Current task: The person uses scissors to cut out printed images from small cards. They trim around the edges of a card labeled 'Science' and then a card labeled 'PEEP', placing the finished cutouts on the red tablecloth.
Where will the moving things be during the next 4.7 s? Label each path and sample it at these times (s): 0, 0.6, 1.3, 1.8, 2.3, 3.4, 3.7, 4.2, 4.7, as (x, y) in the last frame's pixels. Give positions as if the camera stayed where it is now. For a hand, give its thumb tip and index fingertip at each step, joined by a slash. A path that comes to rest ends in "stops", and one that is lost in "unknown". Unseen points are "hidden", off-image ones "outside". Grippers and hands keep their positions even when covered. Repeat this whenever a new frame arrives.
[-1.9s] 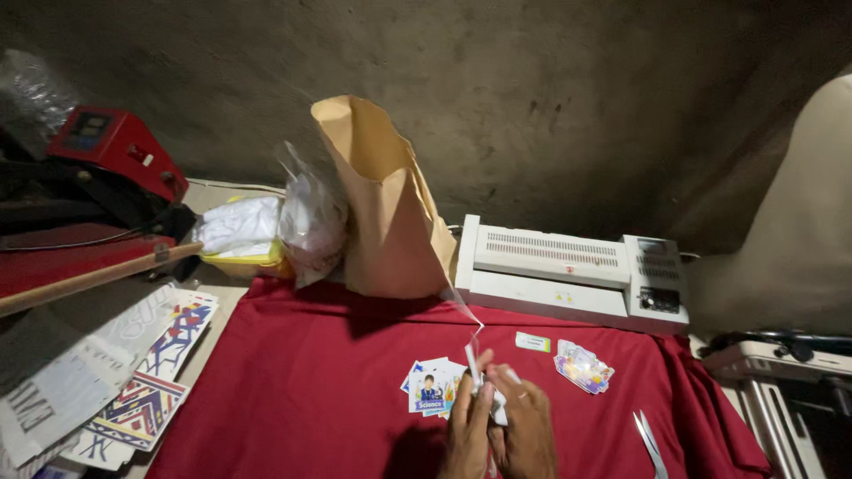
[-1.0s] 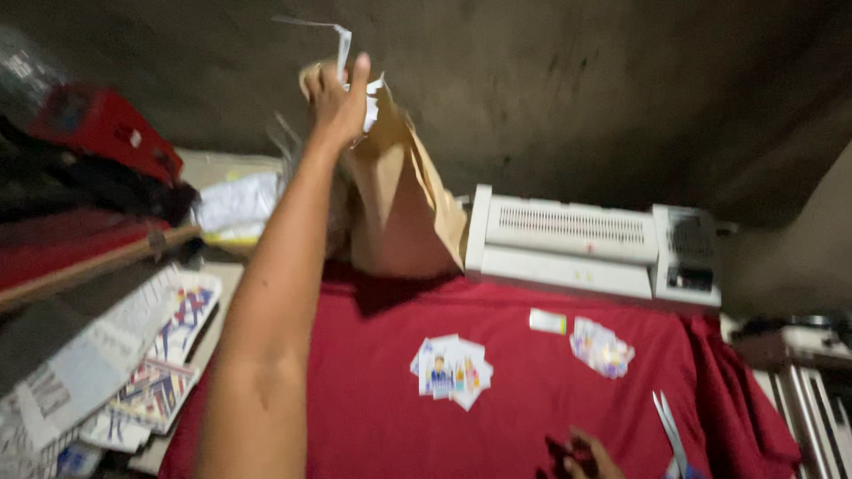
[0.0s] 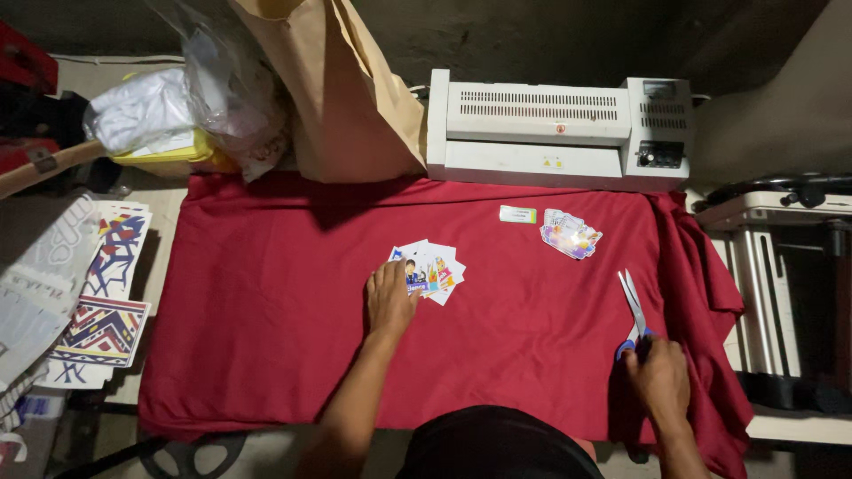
blue-handled scissors: (640, 329) (625, 337) (610, 309) (585, 386) (576, 400) (604, 411) (603, 412) (599, 412) (602, 418)
'Science' picture card: (413, 273) (425, 282) (514, 330) (504, 330) (526, 345) (547, 373) (546, 373) (546, 374) (544, 384)
left hand: (423, 289)/(405, 251) (420, 271)/(419, 276) (517, 337)/(528, 343) (521, 338)/(528, 338) (545, 350)/(550, 362) (549, 369)/(551, 385) (545, 370)/(547, 386) (546, 371)/(545, 395) (554, 357)/(548, 378)
right hand: (626, 347)/(648, 333) (610, 348)/(611, 330) (546, 336)/(557, 322) (549, 444)/(544, 396) (536, 455)/(540, 424) (551, 455)/(547, 421) (553, 450)/(546, 423) (552, 446)/(557, 437) (556, 458)/(549, 429)

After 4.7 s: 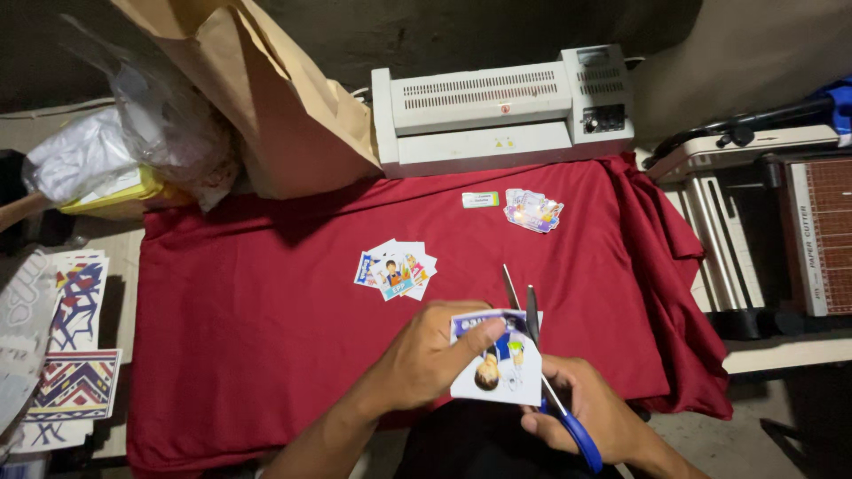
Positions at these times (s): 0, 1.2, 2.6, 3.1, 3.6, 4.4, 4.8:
blue-handled scissors: (545, 378) (546, 337) (526, 358) (533, 370) stops
'Science' picture card: (497, 357) (526, 359) (461, 296) (473, 304) stops
left hand: (498, 328)/(499, 350) (516, 329)/(515, 355) (465, 312)/(477, 313) (483, 320)/(495, 315) (483, 321)/(493, 319) (485, 320)/(493, 326) (485, 321)/(494, 328)

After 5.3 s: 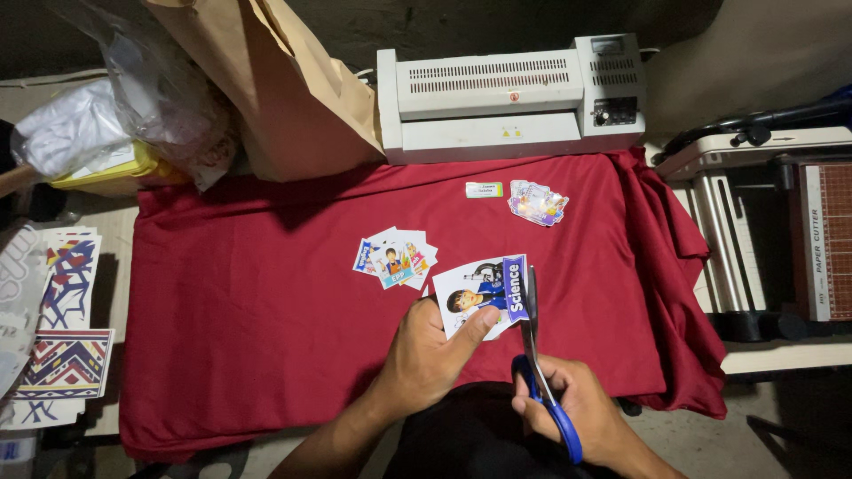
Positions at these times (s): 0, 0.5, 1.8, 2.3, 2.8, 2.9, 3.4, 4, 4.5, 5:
blue-handled scissors: (535, 362) (532, 359) (530, 354) (526, 352) (548, 314) (544, 306) (565, 292) (546, 305) (526, 356) (526, 361)
'Science' picture card: (481, 297) (480, 297) (486, 302) (485, 300) (491, 341) (491, 344) (489, 319) (481, 269) (495, 264) (493, 276)
left hand: (490, 312)/(499, 317) (491, 313)/(500, 315) (494, 320)/(502, 327) (493, 316)/(503, 316) (481, 358)/(473, 348) (478, 354)/(463, 349) (477, 312)/(460, 318) (474, 297)/(474, 296) (482, 294)/(477, 296) (486, 307)/(481, 304)
right hand: (515, 406)/(527, 403) (512, 401)/(526, 403) (505, 394)/(525, 401) (502, 392)/(517, 401) (520, 362)/(515, 349) (512, 353)/(516, 346) (533, 332)/(523, 320) (516, 346)/(513, 335) (505, 409)/(505, 384) (505, 412)/(505, 386)

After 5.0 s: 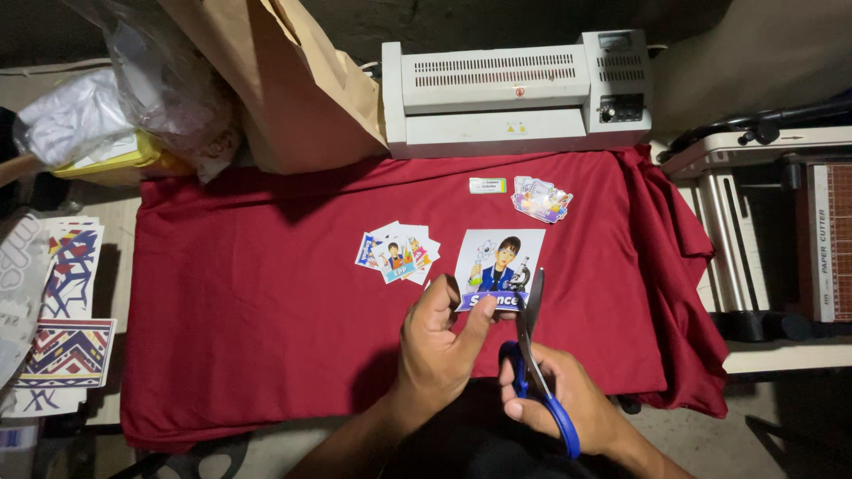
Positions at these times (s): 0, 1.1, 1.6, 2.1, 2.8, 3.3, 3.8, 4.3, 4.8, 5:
'Science' picture card: (498, 271) (500, 279) (492, 285) (491, 292) (505, 273) (523, 276) stops
left hand: (491, 302)/(486, 300) (495, 312)/(496, 292) (502, 322)/(509, 312) (506, 326)/(517, 323) (474, 292)/(470, 272) (494, 300)/(489, 268) (495, 303)/(487, 272) stops
right hand: (508, 408)/(508, 382) (510, 408)/(513, 390) (518, 409)/(506, 360) (514, 403)/(519, 392) (515, 431)/(509, 400) (507, 424)/(508, 399) stops

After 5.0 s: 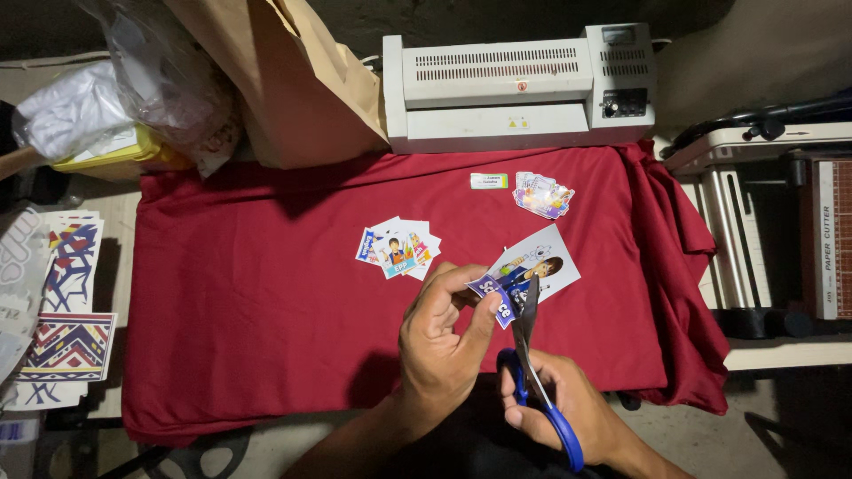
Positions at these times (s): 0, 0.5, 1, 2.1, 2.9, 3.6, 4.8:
blue-handled scissors: (526, 363) (522, 348) (523, 362) (529, 363) (539, 362) stops
'Science' picture card: (528, 273) (470, 246) (511, 267) (516, 271) (504, 293) (501, 306) (503, 314)
left hand: (496, 300)/(489, 272) (447, 273)/(462, 268) (487, 300)/(484, 295) (492, 307)/(490, 308) (505, 327)/(509, 320) (501, 319)/(509, 325) (510, 327)/(527, 336)
right hand: (510, 417)/(511, 395) (521, 414)/(496, 382) (508, 421)/(507, 389) (514, 416)/(516, 397) (514, 412)/(517, 391) (526, 420)/(526, 397) (520, 408)/(526, 397)

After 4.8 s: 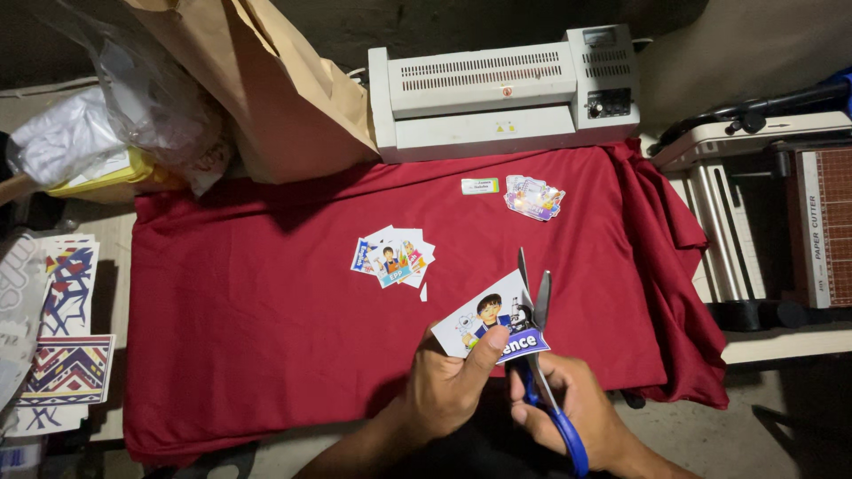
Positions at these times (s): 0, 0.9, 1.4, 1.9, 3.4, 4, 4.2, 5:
blue-handled scissors: (538, 365) (554, 364) (566, 373) (564, 376) (526, 336) (567, 318) (551, 337) (542, 367)
'Science' picture card: (491, 319) (486, 323) (484, 337) (497, 345) (435, 265) (420, 254) (443, 282) (463, 308)
left hand: (499, 332)/(516, 340) (489, 336)/(497, 348) (485, 343)/(475, 372) (493, 350)/(480, 378) (440, 286)/(456, 282) (429, 265)/(455, 270) (445, 288)/(461, 286) (465, 316)/(480, 319)
right hand: (516, 411)/(521, 400) (562, 425)/(570, 418) (586, 431)/(590, 421) (577, 441)/(569, 414) (553, 386)/(522, 387) (607, 357)/(559, 372) (555, 389)/(544, 379) (570, 440)/(554, 420)

